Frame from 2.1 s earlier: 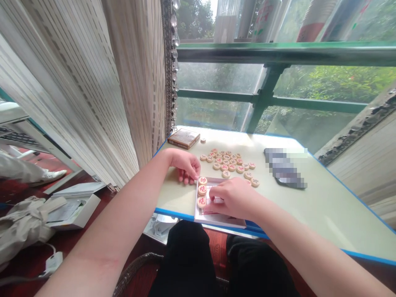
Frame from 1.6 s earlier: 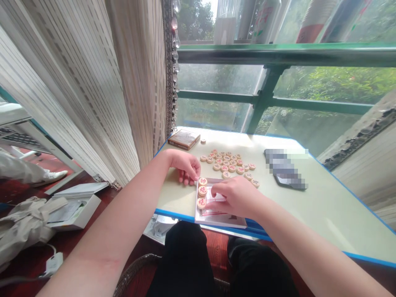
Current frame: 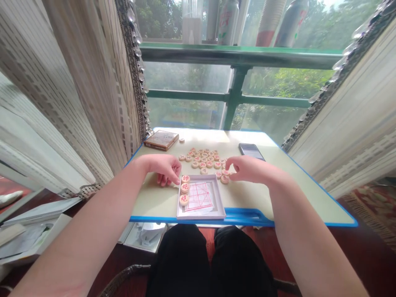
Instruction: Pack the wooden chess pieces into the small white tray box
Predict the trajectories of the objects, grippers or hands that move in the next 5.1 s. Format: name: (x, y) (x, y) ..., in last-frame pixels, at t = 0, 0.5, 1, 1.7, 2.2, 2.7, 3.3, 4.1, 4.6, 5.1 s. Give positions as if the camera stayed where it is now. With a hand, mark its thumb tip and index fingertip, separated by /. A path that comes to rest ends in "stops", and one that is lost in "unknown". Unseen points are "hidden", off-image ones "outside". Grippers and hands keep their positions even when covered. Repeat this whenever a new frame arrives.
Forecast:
small white tray box: (200, 196) (200, 196) (200, 196) (200, 196) (200, 196) (207, 196) (206, 194) (206, 193) stops
wooden chess piece, red horse: (219, 175) (219, 175) (219, 175) (229, 172) (227, 169) (192, 206) (192, 202) (192, 199) (202, 184) (223, 171)
left hand: (180, 186)/(175, 179) (185, 145)/(181, 146) (179, 219)/(180, 164) (192, 215)/(192, 163) (186, 214)/(186, 161) (189, 214)/(190, 164) (188, 210)/(190, 166) (189, 210)/(191, 168) (189, 209)/(190, 167) (190, 210)/(193, 172)
right hand: (233, 177)/(228, 171) (231, 169)/(227, 167) (226, 181)/(217, 176) (229, 169)/(228, 171) (223, 166)/(227, 165) (195, 198)/(194, 199) (192, 197)/(192, 197) (194, 194)/(193, 194) (204, 176)/(204, 181) (225, 168)/(217, 169)

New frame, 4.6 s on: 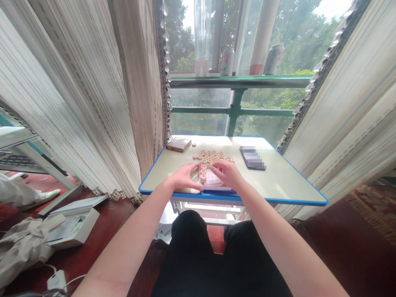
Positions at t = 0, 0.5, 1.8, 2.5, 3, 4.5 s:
small white tray box: (215, 178) (216, 176) (213, 174) (211, 172) stops
wooden chess piece, red horse: (211, 167) (226, 164) hidden hidden hidden hidden
right hand: (212, 166)/(212, 170) (228, 164)/(222, 165) (217, 166)/(216, 166) (215, 177)/(213, 177) (212, 177)/(210, 176) (209, 180)/(207, 183)

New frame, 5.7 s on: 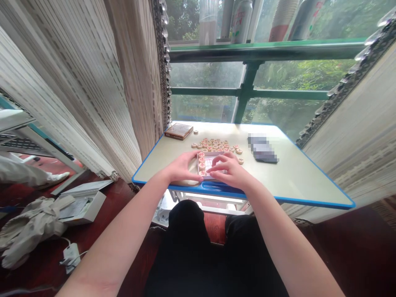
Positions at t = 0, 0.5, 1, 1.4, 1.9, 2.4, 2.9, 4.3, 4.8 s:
wooden chess piece, red horse: hidden (233, 159) (233, 159) (233, 159) (233, 159) (233, 159) (234, 158) (207, 170) (204, 174)
right hand: (210, 174)/(207, 174) (218, 180)/(202, 180) (218, 180)/(202, 180) (218, 179)/(201, 180) (218, 179)/(204, 181) (215, 178)/(204, 181) (235, 157)/(232, 159) (212, 175)/(209, 175) (207, 177)/(204, 179)

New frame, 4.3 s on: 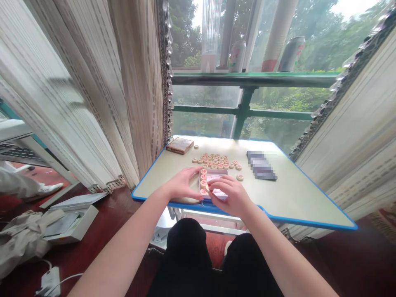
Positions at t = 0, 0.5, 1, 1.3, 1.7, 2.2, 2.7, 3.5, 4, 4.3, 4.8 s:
left hand: (202, 200)/(203, 167) (201, 200)/(203, 168) (201, 200)/(203, 167) (201, 200)/(203, 168) (202, 200)/(203, 167) (201, 200)/(203, 167) (202, 200)/(203, 167) (201, 193)/(201, 165) (203, 150)/(208, 148) (203, 155)/(208, 153) (202, 158)/(210, 157)
right hand: (212, 193)/(209, 193) (207, 195)/(204, 197) (206, 195)/(204, 195) (206, 194)/(205, 195) (206, 193)/(204, 195) (208, 192)/(206, 195) (210, 192)/(206, 194) (229, 149)/(224, 149) (225, 160)/(218, 159) (229, 158)/(222, 160) (235, 153)/(228, 156)

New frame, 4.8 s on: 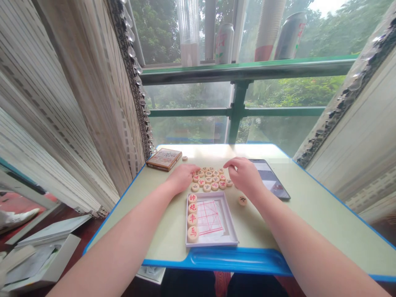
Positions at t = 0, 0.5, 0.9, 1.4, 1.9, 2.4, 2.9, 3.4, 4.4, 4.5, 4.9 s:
wooden chess piece, red advisor: hidden hidden (192, 173) (204, 167) (204, 176) (204, 196) (201, 202) stops
left hand: (192, 174)/(201, 170) (189, 175)/(201, 171) (192, 170)/(198, 172) (205, 169)/(203, 158) (205, 177)/(207, 168) (193, 185)/(193, 184) (192, 195)/(187, 197) stops
right hand: (232, 166)/(223, 169) (238, 168)/(226, 169) (239, 165)/(228, 168) (214, 175)/(208, 168) (206, 179)/(207, 176) (203, 200)/(206, 195) (200, 207)/(205, 201) (200, 203)/(204, 202) (205, 203)/(201, 202) (205, 203)/(201, 201) (209, 196)/(204, 196)

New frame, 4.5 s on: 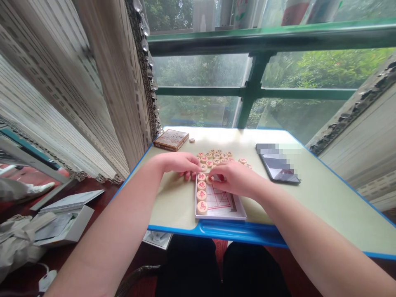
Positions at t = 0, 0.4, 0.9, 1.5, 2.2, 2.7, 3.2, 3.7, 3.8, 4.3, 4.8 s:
round wooden chess piece: hidden hidden hidden (214, 156) (219, 154) (219, 154) (214, 175) (213, 177) (212, 177) (218, 171) (216, 170)
left hand: (205, 173)/(197, 175) (203, 172)/(197, 174) (208, 153)/(209, 154) (215, 154)/(213, 159) (218, 160)/(219, 153) (220, 160)/(217, 156) (213, 155)/(209, 158) (208, 161)/(210, 163) (207, 161)/(210, 163) (203, 161)/(204, 166) (197, 155)/(203, 154)
right hand: (214, 181)/(210, 180) (218, 175)/(213, 175) (250, 157)/(245, 155) (240, 154)/(235, 152) (221, 154)/(220, 153) (220, 159)/(218, 153) (217, 179)/(214, 177) (214, 181)/(211, 179) (214, 181)/(210, 180) (223, 175)/(216, 175) (221, 171)/(214, 174)

